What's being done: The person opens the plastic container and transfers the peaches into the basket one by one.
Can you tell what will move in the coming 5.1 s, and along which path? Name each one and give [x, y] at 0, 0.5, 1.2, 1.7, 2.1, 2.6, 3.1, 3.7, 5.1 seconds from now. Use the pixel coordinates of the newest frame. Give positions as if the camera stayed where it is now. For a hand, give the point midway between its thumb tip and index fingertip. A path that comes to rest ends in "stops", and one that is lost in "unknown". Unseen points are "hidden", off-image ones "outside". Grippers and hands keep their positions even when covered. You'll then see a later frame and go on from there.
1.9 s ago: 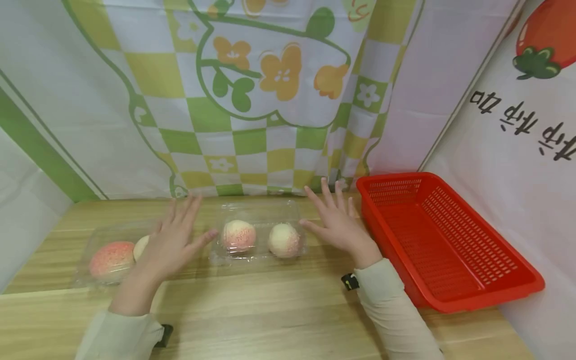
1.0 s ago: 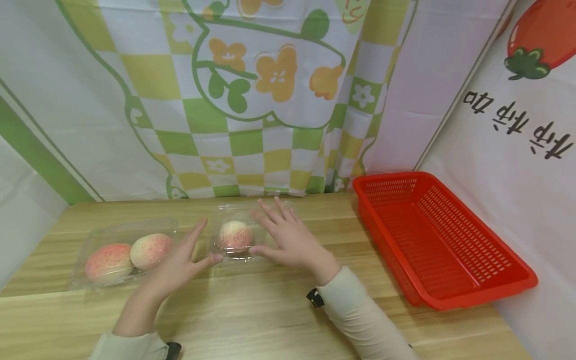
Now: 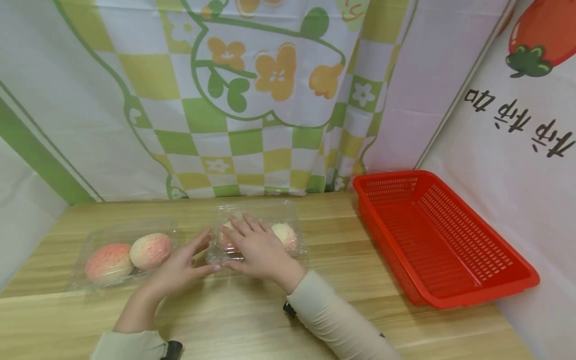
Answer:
right hand: [216, 244] [218, 245] [220, 247] [219, 245] [220, 245] [219, 246] [261, 232] [283, 236] [282, 236]

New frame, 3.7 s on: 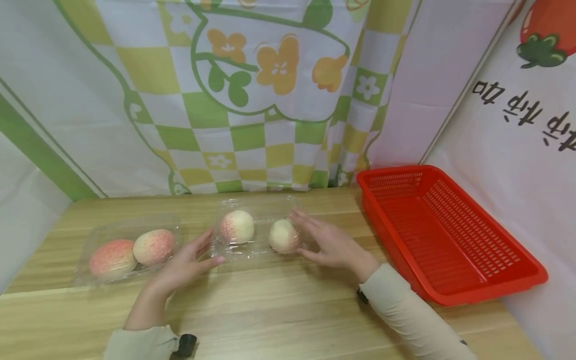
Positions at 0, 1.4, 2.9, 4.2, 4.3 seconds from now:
right hand: [286, 232] [285, 232] [287, 199] [287, 168] [287, 167]

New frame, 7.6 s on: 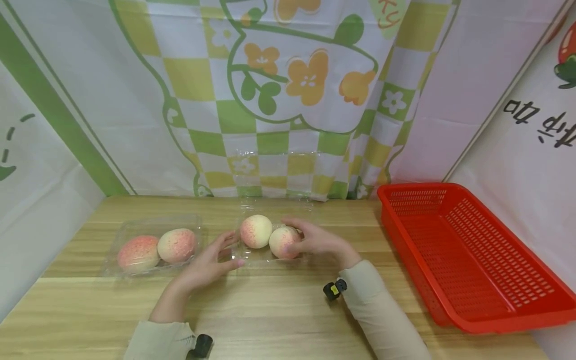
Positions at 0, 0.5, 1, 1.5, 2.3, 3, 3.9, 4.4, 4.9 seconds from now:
pale yellow and pink peach: [285, 243] [283, 243] [284, 243] [284, 236] [287, 231] [300, 215] [354, 174] [393, 164] [422, 172]
right hand: [276, 233] [273, 237] [272, 239] [272, 234] [275, 226] [290, 210] [342, 168] [380, 159] [408, 168]

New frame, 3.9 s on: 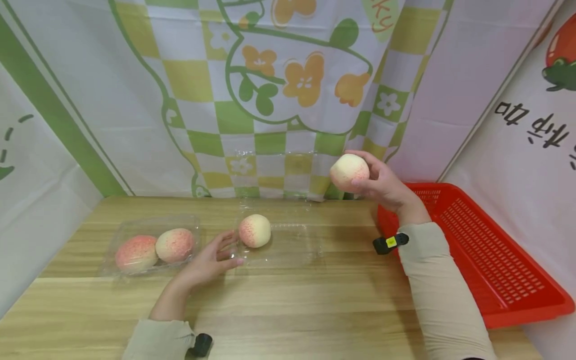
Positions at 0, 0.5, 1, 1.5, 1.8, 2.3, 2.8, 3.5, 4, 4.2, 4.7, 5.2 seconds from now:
pale yellow and pink peach: [349, 173] [387, 163] [415, 171] [417, 186] [414, 196] [409, 211] [406, 219] [405, 221] stops
right hand: [338, 168] [374, 159] [402, 167] [405, 181] [402, 191] [395, 206] [390, 214] [391, 215] [396, 199] [397, 192] [391, 175] [372, 156]

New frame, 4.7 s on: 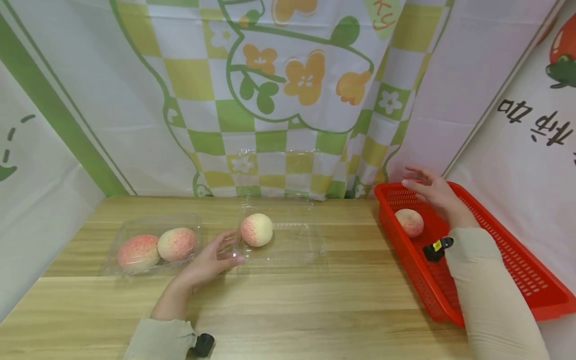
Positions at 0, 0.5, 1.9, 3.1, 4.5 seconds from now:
right hand: [393, 173] [373, 155] [289, 195] [259, 216] [248, 228]

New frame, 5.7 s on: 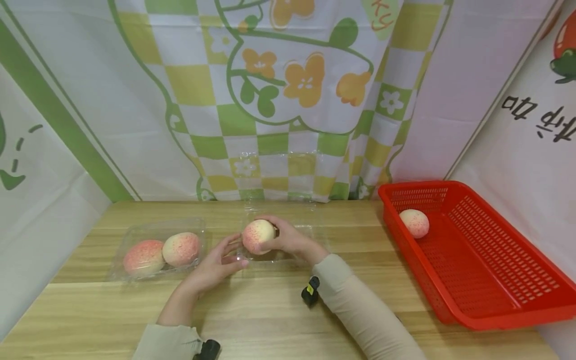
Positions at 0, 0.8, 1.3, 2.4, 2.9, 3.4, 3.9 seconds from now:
clear plastic clamshell container: [283, 231] [282, 230] [286, 232] [271, 225] [264, 225] stops
pale yellow and pink peach: [258, 237] [270, 223] [293, 207] [387, 170] [436, 181] [446, 198] [445, 215]
left hand: [239, 244] [238, 250] [238, 255] [224, 247] [217, 248] stops
right hand: [250, 232] [262, 219] [282, 204] [373, 166] [419, 175] [430, 191] [431, 207]

